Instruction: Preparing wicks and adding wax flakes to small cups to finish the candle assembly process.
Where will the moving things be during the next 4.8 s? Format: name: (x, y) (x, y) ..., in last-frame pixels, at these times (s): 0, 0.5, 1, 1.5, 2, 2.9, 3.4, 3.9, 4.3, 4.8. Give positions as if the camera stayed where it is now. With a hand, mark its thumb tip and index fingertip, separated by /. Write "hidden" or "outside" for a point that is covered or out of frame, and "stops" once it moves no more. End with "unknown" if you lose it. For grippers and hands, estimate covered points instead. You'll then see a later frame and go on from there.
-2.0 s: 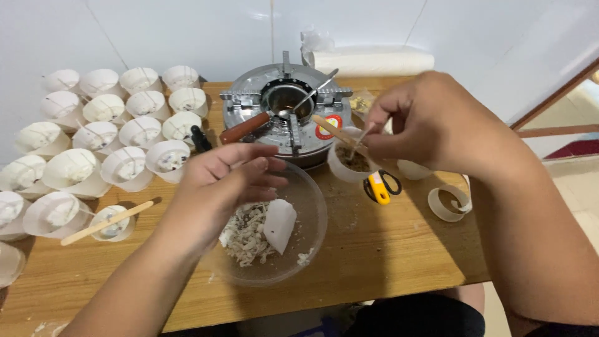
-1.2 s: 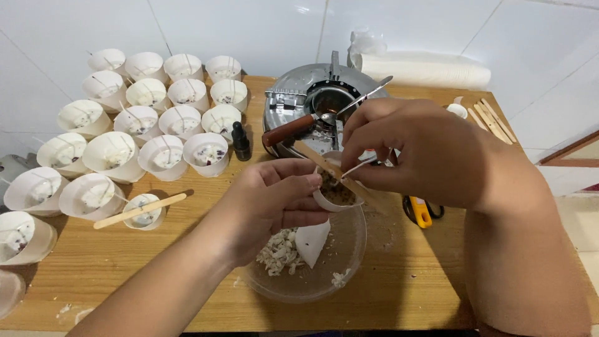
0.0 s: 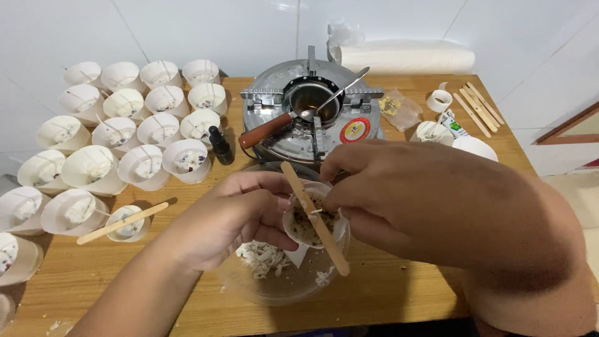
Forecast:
small cup of brown speckled wax with wick and wooden stick: (314, 217) (316, 223) (313, 222) (312, 221) (313, 222) (314, 221) (308, 208) (307, 193) (308, 192) (305, 185)
left hand: (282, 206)/(293, 197) (287, 208)/(296, 199) (288, 208)/(303, 199) (286, 207)/(298, 200) (284, 207)/(292, 191) (288, 206)/(298, 198) (285, 195)/(289, 182) (284, 185)/(290, 173) (287, 186)/(295, 176) (279, 182)/(286, 172)
right hand: (346, 212)/(357, 221) (334, 207)/(338, 207) (351, 212)/(341, 211) (334, 207)/(351, 216) (334, 210)/(343, 214) (332, 202)/(319, 209) (323, 198)/(328, 201) (320, 184)/(330, 187) (319, 180)/(309, 183) (316, 169)/(313, 158)

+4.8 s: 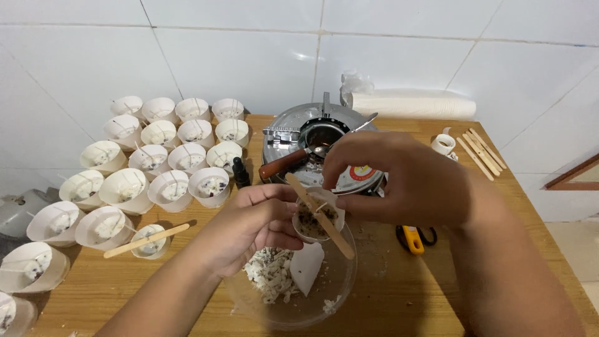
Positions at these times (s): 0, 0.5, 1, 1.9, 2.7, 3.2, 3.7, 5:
small cup of brown speckled wax with wick and wooden stick: (318, 216) (302, 231) (302, 227) (303, 209) (305, 213) (307, 216) (311, 218) (314, 220)
yellow-handled knife: (412, 235) (412, 235) (412, 235) (411, 229) (587, 149) (412, 149) (376, 169) hidden
left hand: (294, 212)/(301, 203) (286, 208)/(305, 198) (285, 205)/(303, 192) (276, 194)/(293, 185) (287, 193)/(305, 178) (289, 194)/(305, 188) (291, 198)/(305, 191) (294, 202)/(306, 195)
right hand: (331, 201)/(328, 192) (364, 180)/(366, 180) (409, 187)/(420, 188) (411, 256)/(418, 229) outside (528, 127)/(492, 123) (506, 134)/(473, 134) unknown

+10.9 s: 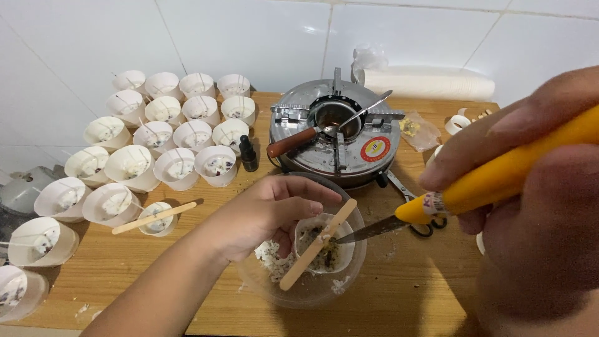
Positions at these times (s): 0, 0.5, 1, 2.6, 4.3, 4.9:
small cup of brown speckled wax with wick and wooden stick: (323, 245) (324, 245) (325, 247) (321, 240) (321, 216) (327, 192)
yellow-handled knife: hidden hidden hidden (451, 201) (581, 131) (417, 213)
left hand: (320, 208)/(340, 203) (320, 207)/(340, 201) (320, 207)/(339, 202) (316, 204)/(335, 202) (310, 186)/(322, 183) (312, 175)/(325, 160)

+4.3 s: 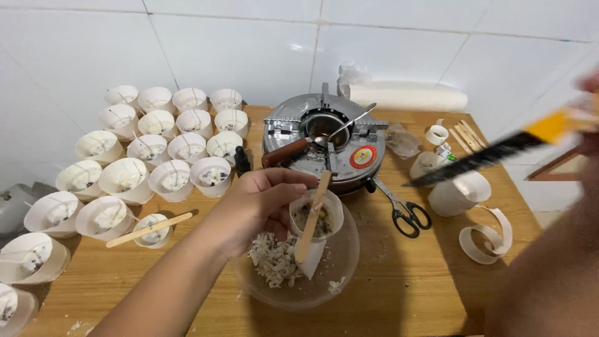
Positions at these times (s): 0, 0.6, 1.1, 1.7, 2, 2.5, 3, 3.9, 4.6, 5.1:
small cup of brown speckled wax with wick and wooden stick: (315, 217) (320, 194) (316, 189) (338, 201) (346, 212) (351, 224) (347, 214) (356, 242) stops
yellow-handled knife: (538, 133) (391, 208) (379, 203) (378, 210) stops
left hand: (304, 189)/(315, 186) (307, 177)/(318, 164) (300, 177)/(309, 151) (318, 199)/(318, 188) (325, 215)/(327, 205) (330, 224)/(336, 213) (327, 216)/(329, 193) (339, 236)/(343, 210) stops
right hand: (596, 97)/(587, 81) (389, 230)/(388, 220) (380, 246)/(369, 235) (360, 257)/(370, 177) (348, 250)/(356, 185) (348, 251)/(355, 199) (352, 249)/(359, 184) (371, 238)/(369, 230) (369, 239)/(368, 233) (372, 238)/(365, 225)

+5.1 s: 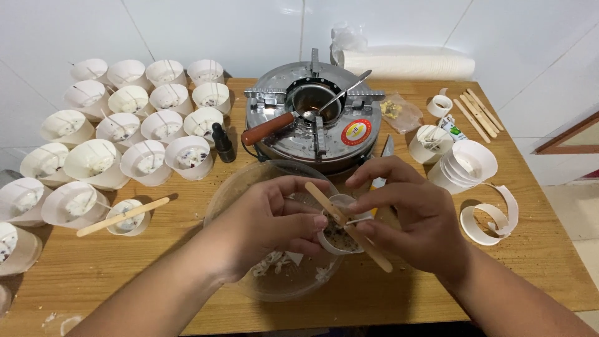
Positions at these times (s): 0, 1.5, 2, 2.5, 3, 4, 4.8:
small cup of brown speckled wax with wick and wooden stick: (343, 227) (142, 239) (147, 274) (151, 254) stops
small cup of white wax with wick and wooden stick: (127, 218) (127, 218) (127, 218) (127, 218) (127, 218) (131, 218) (153, 189)
left hand: (325, 222)/(333, 191) (116, 260)/(123, 215) (123, 281)/(122, 252) (132, 263)/(127, 269) (119, 288)/(81, 234) (97, 230)/(112, 225) (143, 227)/(155, 186)
right hand: (360, 225)/(352, 210) (366, 188)/(363, 182) (360, 192)/(354, 187) (353, 196)/(350, 195) (351, 198)/(348, 194) (355, 193)/(351, 191) (363, 189)/(358, 174)

